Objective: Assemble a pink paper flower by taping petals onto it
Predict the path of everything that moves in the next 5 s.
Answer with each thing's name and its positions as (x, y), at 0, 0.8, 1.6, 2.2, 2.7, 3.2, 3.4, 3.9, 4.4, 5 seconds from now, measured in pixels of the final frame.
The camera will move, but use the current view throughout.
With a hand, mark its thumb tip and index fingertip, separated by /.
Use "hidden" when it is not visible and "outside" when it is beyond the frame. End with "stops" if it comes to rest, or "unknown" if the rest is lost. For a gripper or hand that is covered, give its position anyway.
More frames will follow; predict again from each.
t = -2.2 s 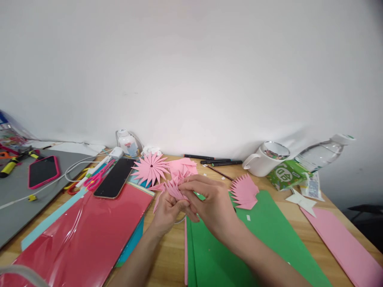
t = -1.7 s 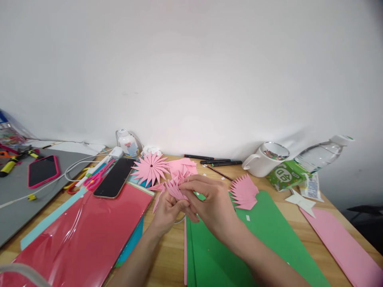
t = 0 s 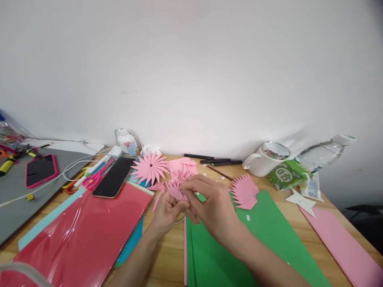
left hand: (194, 205)/(185, 201) (193, 205)/(185, 203) (192, 203)/(181, 201) (198, 205)/(184, 201) (192, 200)/(184, 198) (188, 197)/(180, 200) stops
right hand: (186, 187)/(179, 195) (186, 188)/(179, 196) (186, 189)/(178, 195) (188, 192)/(180, 195) (190, 198)/(183, 202) (186, 195)/(182, 199) (185, 193)/(175, 194) (184, 190)/(175, 193) (183, 190)/(173, 194) (185, 195)/(177, 194)

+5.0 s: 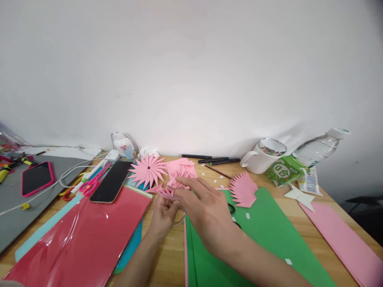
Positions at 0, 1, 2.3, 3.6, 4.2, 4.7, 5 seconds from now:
left hand: (187, 199)/(177, 205) (175, 195)/(170, 202) (178, 197)/(173, 199) (179, 196)/(174, 199) (177, 195)/(172, 195) (175, 194)/(169, 199) (170, 196)/(167, 196)
right hand: (181, 197)/(174, 197) (176, 201)/(167, 200) (175, 202)/(167, 202) (180, 196)/(171, 198) (175, 197)/(166, 199) (176, 196)/(172, 198) (175, 198)/(169, 203)

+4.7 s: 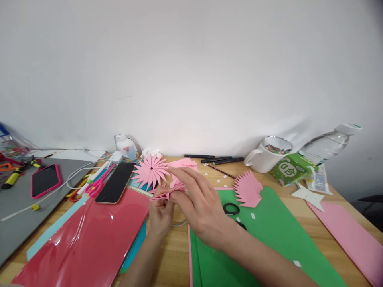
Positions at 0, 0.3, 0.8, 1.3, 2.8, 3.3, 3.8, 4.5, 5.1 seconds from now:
pink paper petal fan (partly assembled flower): (164, 195) (163, 196) (162, 197) (163, 198) (164, 198) (164, 187) (173, 187) (177, 184) (181, 187)
left hand: (178, 194)/(172, 199) (173, 196)/(170, 197) (170, 194)/(168, 193) (170, 196)/(169, 194) (174, 195)/(171, 197) (179, 192)/(173, 192) (187, 193)/(180, 187) (191, 194)/(184, 193) (194, 197)/(188, 200)
right hand: (178, 196)/(174, 199) (178, 199)/(171, 203) (175, 202)/(165, 201) (175, 201)/(166, 204) (182, 198)/(174, 201) (173, 195)/(171, 191) (178, 184)/(182, 171) (178, 183)/(178, 167) (180, 183)/(181, 174)

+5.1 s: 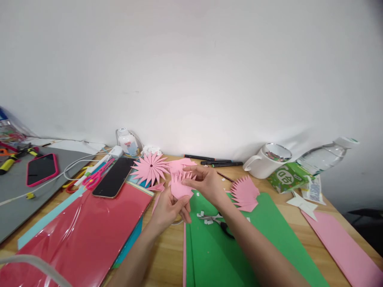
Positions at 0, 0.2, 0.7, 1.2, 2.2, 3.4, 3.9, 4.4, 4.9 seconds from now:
pink paper petal fan (partly assembled flower): (181, 186) (181, 187) (181, 187) (178, 184) (177, 183) (176, 179) stops
left hand: (194, 196)/(187, 199) (194, 196)/(187, 196) (189, 191)/(185, 197) (184, 189)/(183, 195) (182, 188)/(186, 199) (181, 184)/(184, 192) (181, 186)/(182, 188) (179, 184)/(178, 193) (180, 187)/(180, 190)
right hand: (181, 181)/(182, 173) (182, 181)/(181, 175) (183, 177)/(184, 178) (184, 178)/(187, 176) (184, 184)/(188, 178) (177, 188)/(188, 182) (176, 185)/(186, 181) (177, 183)/(184, 181) (179, 184)/(187, 175)

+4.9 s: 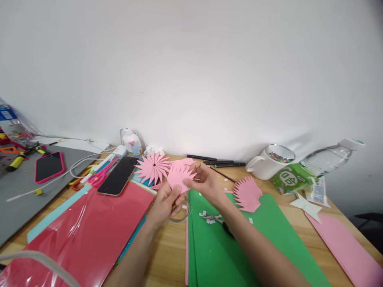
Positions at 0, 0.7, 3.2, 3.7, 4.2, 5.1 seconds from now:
pink paper petal fan (partly assembled flower): (180, 178) (182, 179) (180, 162) (177, 165) (171, 174) (176, 174)
left hand: (183, 185)/(183, 189) (183, 186)/(185, 190) (176, 178)/(175, 188) (172, 182)/(174, 197) (176, 184)/(179, 199) (183, 179)/(181, 189)

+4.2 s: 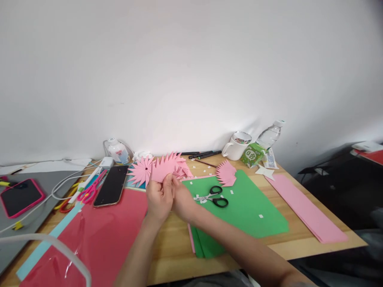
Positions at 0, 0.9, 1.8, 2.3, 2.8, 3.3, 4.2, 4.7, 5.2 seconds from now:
pink paper petal fan (partly assembled flower): (166, 168) (169, 171) (175, 172) (177, 174) (185, 177) (188, 178) (189, 179) (182, 175) (181, 174)
left hand: (172, 175)/(176, 186) (175, 173)/(176, 182) (181, 176)/(179, 182) (184, 178)/(183, 186) (188, 183)/(186, 188) (189, 185)/(189, 189) (193, 187)/(190, 190) (189, 181)/(187, 185) (188, 179)/(189, 188)
right hand: (167, 190)/(167, 182) (199, 198)/(199, 199) (201, 199)/(198, 196) (200, 197)/(198, 195) (201, 194)/(199, 197) (201, 193)/(199, 197) (204, 185)/(205, 194) (201, 197)/(200, 198) (201, 193)/(201, 197)

